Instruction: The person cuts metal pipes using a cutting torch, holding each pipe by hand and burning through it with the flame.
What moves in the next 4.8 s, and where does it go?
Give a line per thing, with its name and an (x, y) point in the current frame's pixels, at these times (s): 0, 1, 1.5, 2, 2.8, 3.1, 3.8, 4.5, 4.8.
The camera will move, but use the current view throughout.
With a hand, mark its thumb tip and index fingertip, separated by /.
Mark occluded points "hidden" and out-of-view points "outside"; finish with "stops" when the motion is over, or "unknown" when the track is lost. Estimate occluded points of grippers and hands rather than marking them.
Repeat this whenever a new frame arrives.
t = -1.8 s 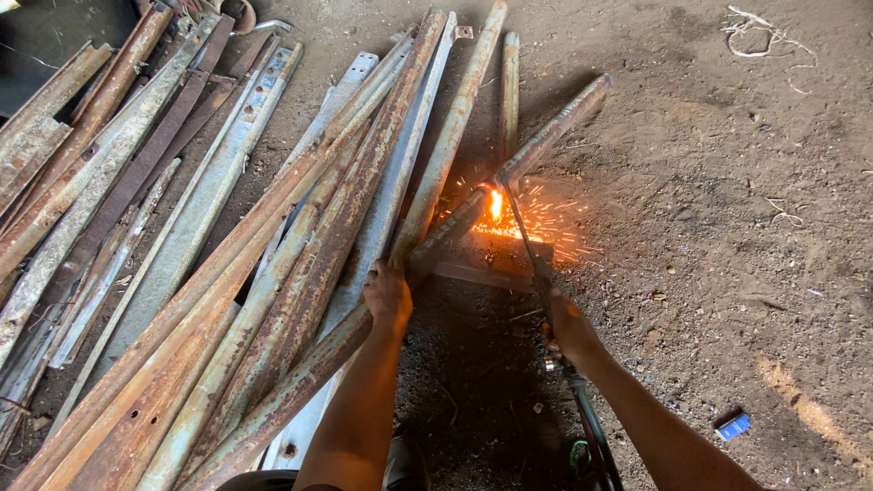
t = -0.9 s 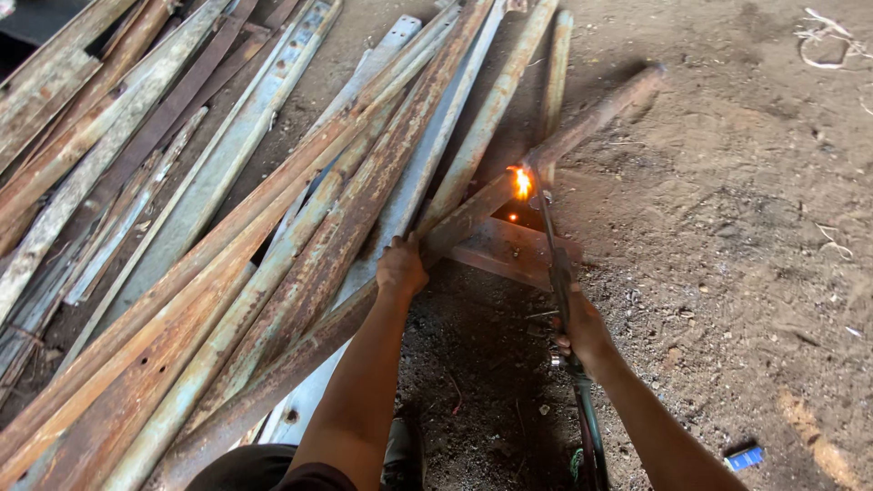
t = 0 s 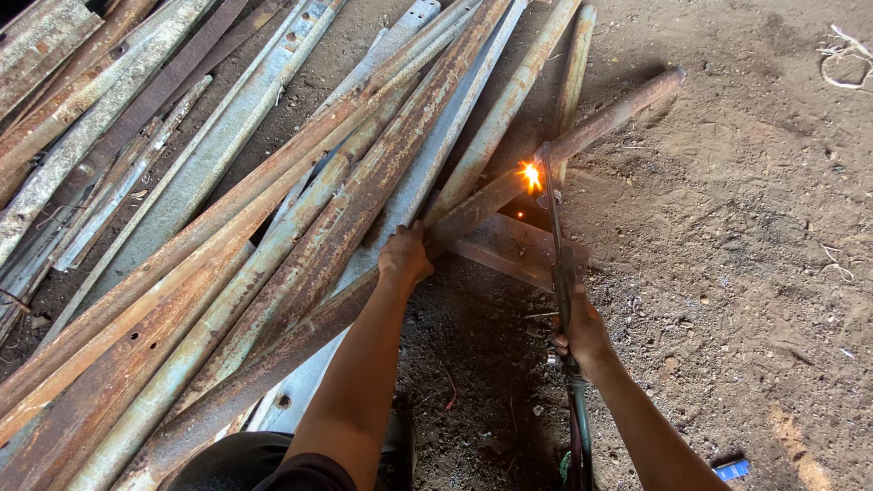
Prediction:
left hand: (427, 270)/(419, 222) (428, 273)/(417, 225) (430, 268)/(421, 228) (430, 265)/(419, 227) (431, 264)/(416, 235) (431, 264)/(415, 250) (444, 258)/(409, 242) (441, 267)/(418, 239) (442, 266)/(414, 240)

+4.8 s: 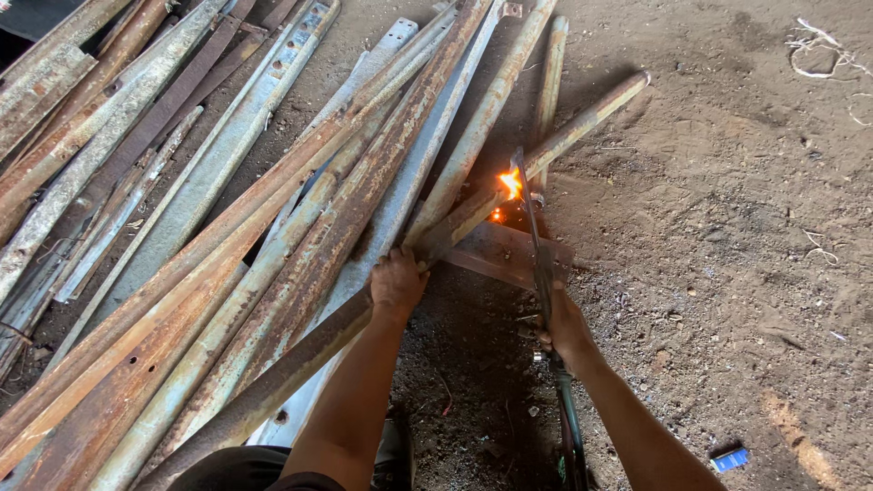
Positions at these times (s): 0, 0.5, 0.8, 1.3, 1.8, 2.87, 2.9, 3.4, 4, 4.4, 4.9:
left hand: (429, 275)/(401, 251) (411, 271)/(404, 247) (413, 272)/(405, 243) (417, 271)/(405, 244) (418, 271)/(406, 242) (418, 276)/(401, 244) (418, 276)/(401, 244) (418, 279)/(401, 250) (423, 275)/(399, 255) stops
right hand: (563, 283)/(540, 313) (560, 288)/(539, 315) (559, 288)/(540, 313) (563, 290)/(543, 324) (564, 291)/(547, 332) (560, 290)/(539, 322) (560, 291)/(538, 318) (564, 292)/(544, 323) (569, 295)/(544, 314) stops

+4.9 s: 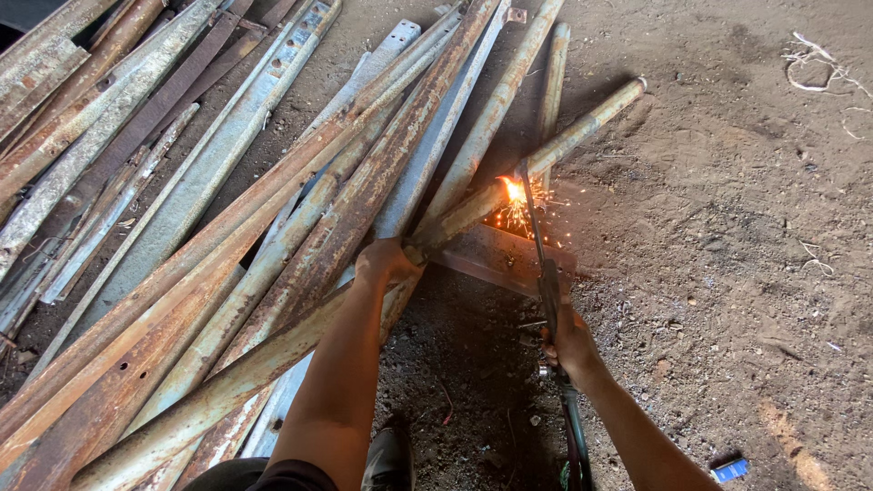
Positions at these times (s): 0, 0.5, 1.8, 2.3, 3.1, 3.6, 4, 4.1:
cutting torch: (547, 278) (548, 278) (568, 269) (632, 284) (650, 256) (539, 246) (530, 261) (530, 263)
rusty metal pipe: (372, 278) (373, 278) (400, 279) (545, 238) (778, 233) stops
rusty pale green pipe: (446, 196) (446, 196) (446, 196) (446, 196) (446, 196) (419, 222) (425, 239) (427, 239)
left hand: (420, 275)/(399, 249) (428, 271)/(396, 247) (420, 293)/(393, 268) (536, 271)/(507, 273) (589, 216)/(575, 202) (413, 271)/(398, 260) (404, 321)/(381, 293) (400, 321)/(379, 293)
right hand: (569, 296)/(542, 315) (570, 298)/(545, 324) (586, 285)/(564, 321) (639, 320)/(624, 326) (662, 281)/(640, 291) (552, 261)/(533, 269) (542, 281)/(535, 295) (543, 285)/(541, 281)

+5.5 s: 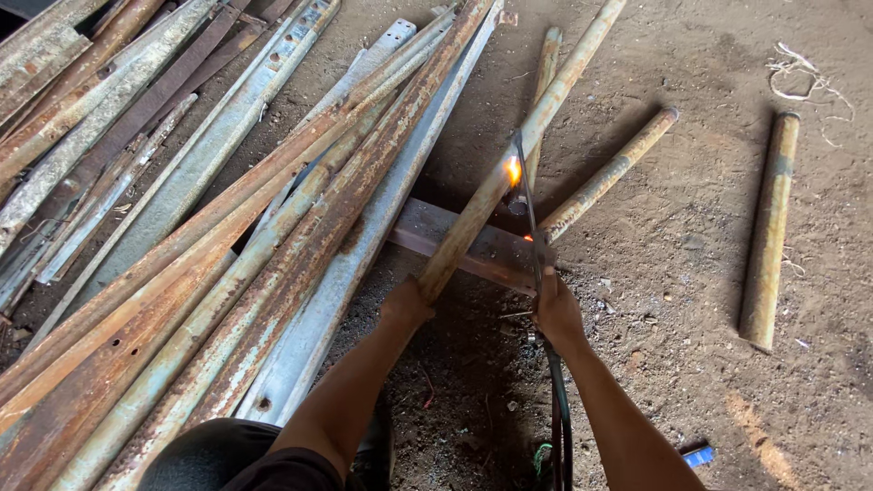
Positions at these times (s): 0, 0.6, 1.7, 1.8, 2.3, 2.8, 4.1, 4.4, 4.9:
left hand: (434, 315)/(412, 282) (428, 326)/(404, 291) (444, 316)/(423, 265) (443, 318)/(421, 266) (492, 274)/(487, 279) (537, 267)/(554, 288) (553, 242)/(555, 251) (566, 247)/(564, 255) (557, 249)/(550, 256)
right hand: (550, 269)/(534, 288) (549, 272)/(534, 292) (562, 278)/(546, 322) (560, 279)/(544, 321) (560, 278)/(545, 319) (567, 274)/(545, 312) (568, 275)/(551, 311) (570, 277)/(544, 304) (566, 282)/(543, 310)

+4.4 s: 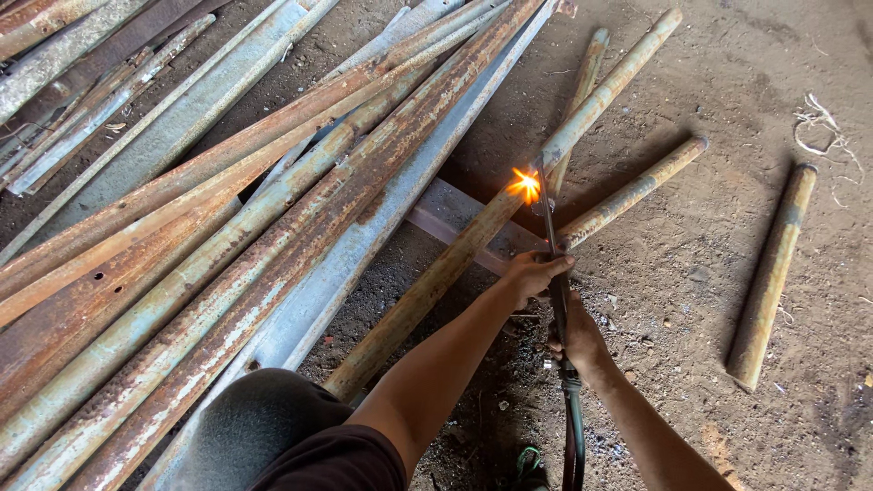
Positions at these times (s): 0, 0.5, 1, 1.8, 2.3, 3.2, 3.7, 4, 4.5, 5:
left hand: (573, 261)/(567, 267) (564, 260)/(552, 265) stops

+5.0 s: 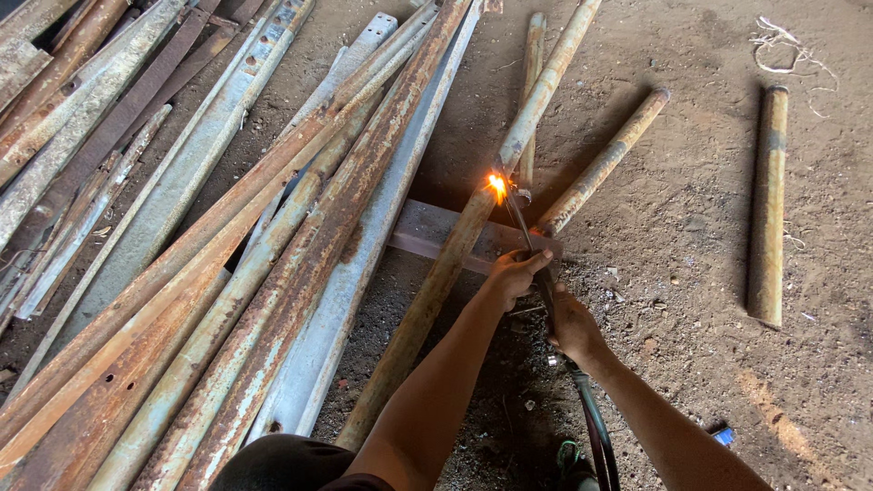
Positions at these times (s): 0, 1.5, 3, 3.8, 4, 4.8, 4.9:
left hand: (549, 253)/(542, 260) (519, 245)/(504, 240) (457, 304)/(428, 284) stops

